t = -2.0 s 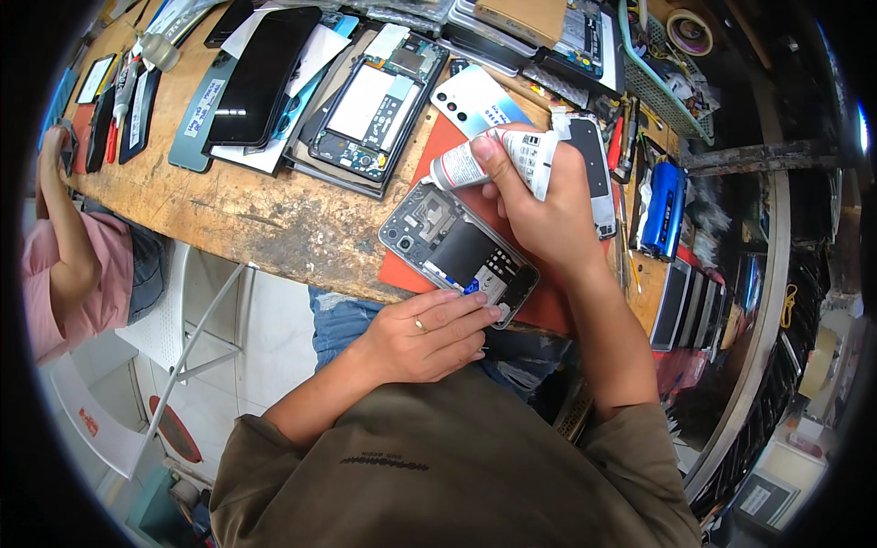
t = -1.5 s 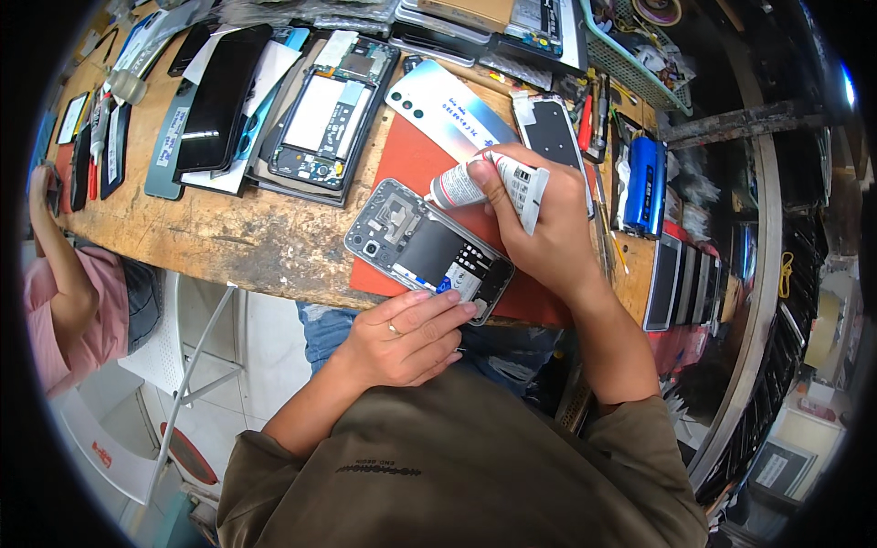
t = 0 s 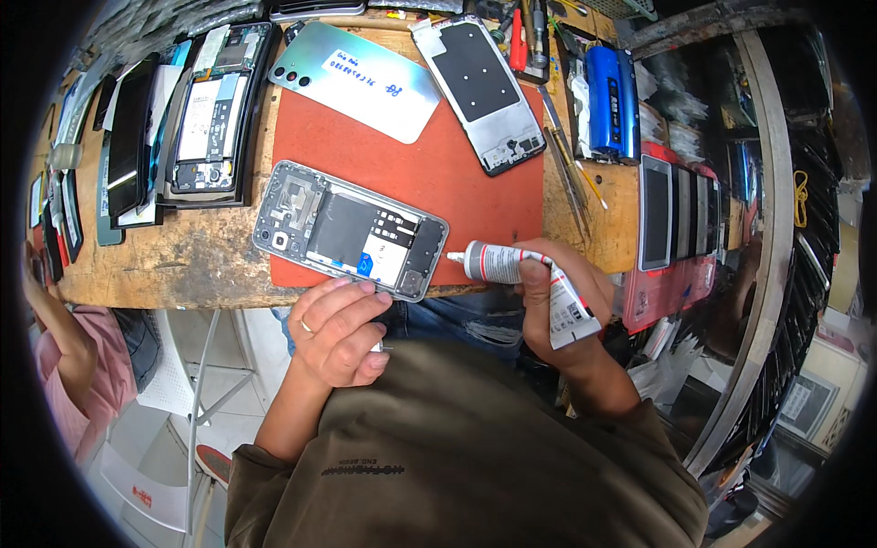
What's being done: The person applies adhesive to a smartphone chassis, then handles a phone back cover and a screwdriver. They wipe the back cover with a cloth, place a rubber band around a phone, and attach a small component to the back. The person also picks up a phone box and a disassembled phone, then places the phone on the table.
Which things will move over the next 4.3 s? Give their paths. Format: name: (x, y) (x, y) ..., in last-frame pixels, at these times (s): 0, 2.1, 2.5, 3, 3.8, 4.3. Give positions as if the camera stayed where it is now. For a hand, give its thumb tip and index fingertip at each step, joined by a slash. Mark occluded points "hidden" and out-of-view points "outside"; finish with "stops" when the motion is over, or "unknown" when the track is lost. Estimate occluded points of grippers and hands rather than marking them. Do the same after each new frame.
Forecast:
white adhesive tube: (528, 271) (414, 272) (367, 247) (306, 215) (295, 208) (380, 244)
small white tube cap: (377, 347) (151, 295) (157, 293) (161, 288) stops
left hand: (387, 349)/(377, 328) (149, 307)/(146, 274) (156, 307)/(151, 271) (159, 299)/(157, 269) stops
right hand: (512, 260)/(521, 246) (400, 254)/(401, 238) (352, 231)/(353, 215) (300, 202)/(292, 186) (289, 200)/(275, 176) (369, 231)/(360, 212)

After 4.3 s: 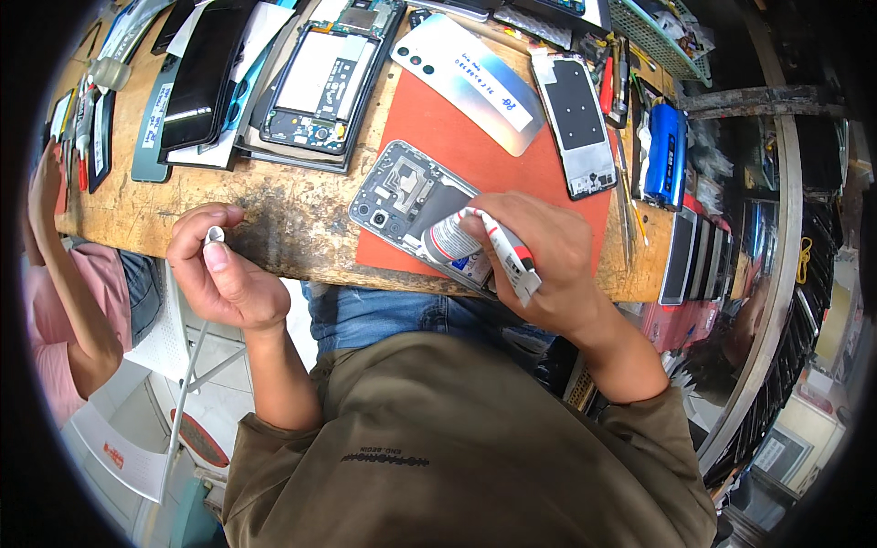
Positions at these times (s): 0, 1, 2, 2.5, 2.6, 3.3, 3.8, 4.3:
white adhesive tube: (482, 241) (562, 283) (572, 262) (556, 282) (559, 277) (509, 157) (499, 161) (447, 156)
small white tube cap: (215, 236) (197, 225) (203, 221) (209, 218) (209, 219) (236, 219) stops
left hand: (209, 247)/(211, 213) (191, 235)/(195, 202) (196, 231)/(197, 203) (204, 229)/(207, 202) (205, 228)/(207, 203) (239, 217)/(234, 200) (248, 218)/(239, 199) (247, 210)/(242, 193)
right hand: (471, 227)/(472, 208) (552, 270)/(562, 260) (560, 249)/(570, 240) (550, 263)/(558, 255) (547, 266)/(555, 260) (492, 143)/(493, 137) (478, 155)/(481, 139) (456, 155)/(445, 128)

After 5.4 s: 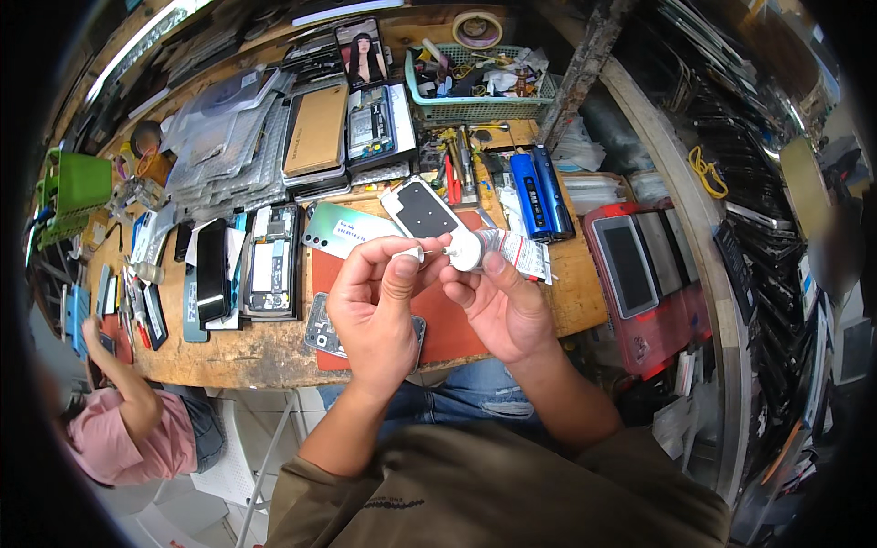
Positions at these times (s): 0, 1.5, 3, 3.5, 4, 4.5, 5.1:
white adhesive tube: (496, 253) (521, 295) (490, 299) (515, 166) (497, 167) stops
small white tube cap: (411, 255) (440, 290) (416, 303) hidden hidden hidden hidden
iridescent phone back cover with label: (349, 230) (349, 230) (349, 230) (349, 230) (349, 235) (371, 255) (350, 291)
left hand: (401, 258)/(410, 247) (431, 281)/(435, 287) (425, 309)/(431, 305) (317, 335)/(312, 332) (289, 350)/(290, 348) (333, 316)/(328, 307) (302, 295)/(305, 291)
right hand: (497, 253)/(467, 234) (485, 303)/(498, 270) (448, 313)/(443, 287) (512, 188)/(543, 141) (371, 263)/(376, 228) (429, 231)/(361, 254) (434, 283)/(377, 309)

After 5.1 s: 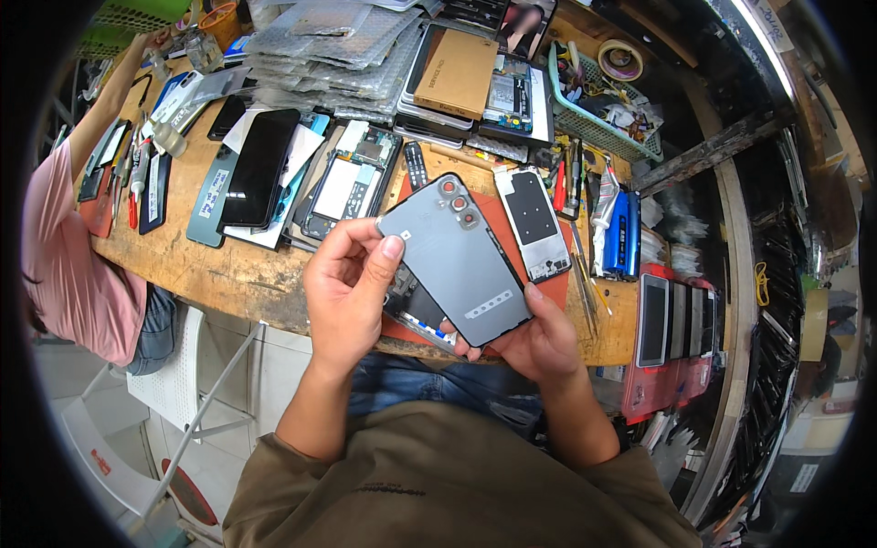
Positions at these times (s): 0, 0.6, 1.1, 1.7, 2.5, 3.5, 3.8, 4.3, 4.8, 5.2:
iridescent phone back cover with label: (455, 259) (444, 265) (439, 269) (468, 147) (437, 155) (455, 153) (440, 148) (439, 157) (398, 123) (421, 134)
blue electric screwdriver tool: (617, 234) (617, 234) (617, 234) (608, 219) (643, 264) (556, 226) (532, 227) (538, 235) (538, 259) (555, 229)
left hand: (396, 243)/(395, 239) (404, 226)/(401, 215) (398, 220)/(394, 207) (450, 80)/(447, 68) (417, 98)/(426, 86) (456, 108)/(463, 99) (442, 106)/(448, 101) (445, 120)/(447, 112) (389, 76)/(391, 73) (424, 85)/(425, 82)
right hand: (532, 281)/(459, 285) (533, 282)/(457, 298) (516, 292)/(445, 314) (611, 214)/(633, 207) (631, 259)/(645, 246) (562, 206)/(530, 162) (531, 208)/(499, 174) (541, 215)/(507, 184) (535, 258)/(493, 223) (566, 214)/(528, 181)

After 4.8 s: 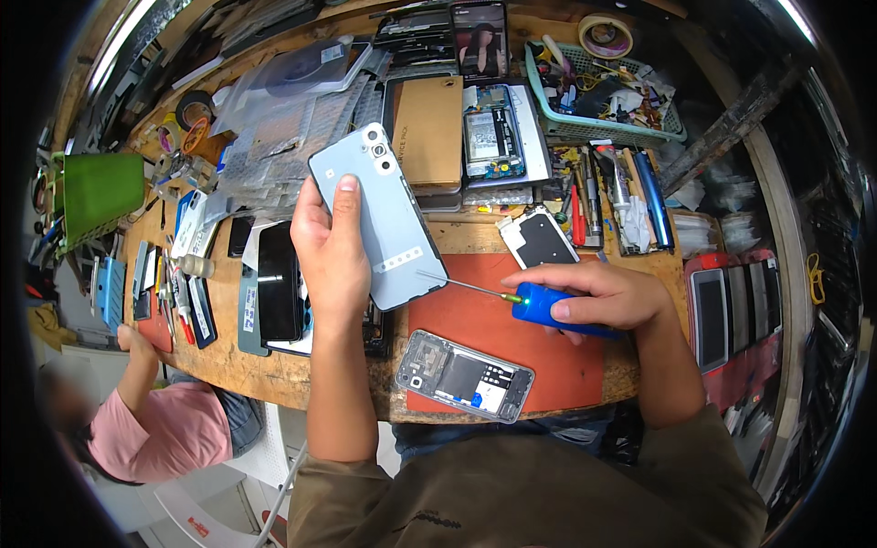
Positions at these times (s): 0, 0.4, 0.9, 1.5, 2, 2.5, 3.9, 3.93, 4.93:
iridescent phone back cover with label: (380, 216) (400, 229) (404, 201) (448, 262) (419, 373) (447, 357) (465, 369) stops
blue electric screwdriver tool: (562, 310) (573, 277) (639, 183) (655, 188) stops
left hand: (350, 178)/(356, 165) (381, 182)/(387, 169) (373, 189)/(376, 159) (386, 222)/(420, 210) (396, 356)/(400, 336) (333, 334)/(315, 290) (445, 425)/(448, 390) (460, 436)/(469, 404) (503, 426)/(501, 367)
right hand: (553, 318)/(509, 282) (576, 267)/(534, 229) (633, 174)/(656, 139) (514, 368)/(498, 269) (493, 432)/(482, 377) (495, 436)/(490, 377) (506, 413)/(490, 375) (505, 413)/(491, 375) (518, 415)/(522, 383)

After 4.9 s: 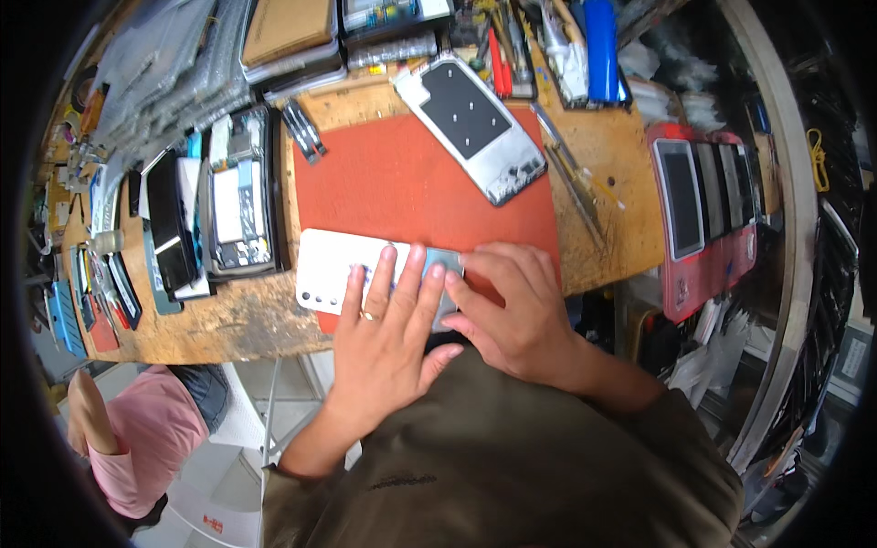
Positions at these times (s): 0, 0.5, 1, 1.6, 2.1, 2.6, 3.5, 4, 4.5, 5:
left hand: (446, 337)/(429, 263) (441, 312)/(443, 294) (426, 304)/(432, 303) (424, 299)/(428, 295) (429, 296)/(433, 291) (431, 294)/(437, 296) (426, 296)/(428, 304) (418, 303)/(427, 306) stops
right hand: (460, 321)/(455, 280) outside outside outside outside outside outside outside outside outside

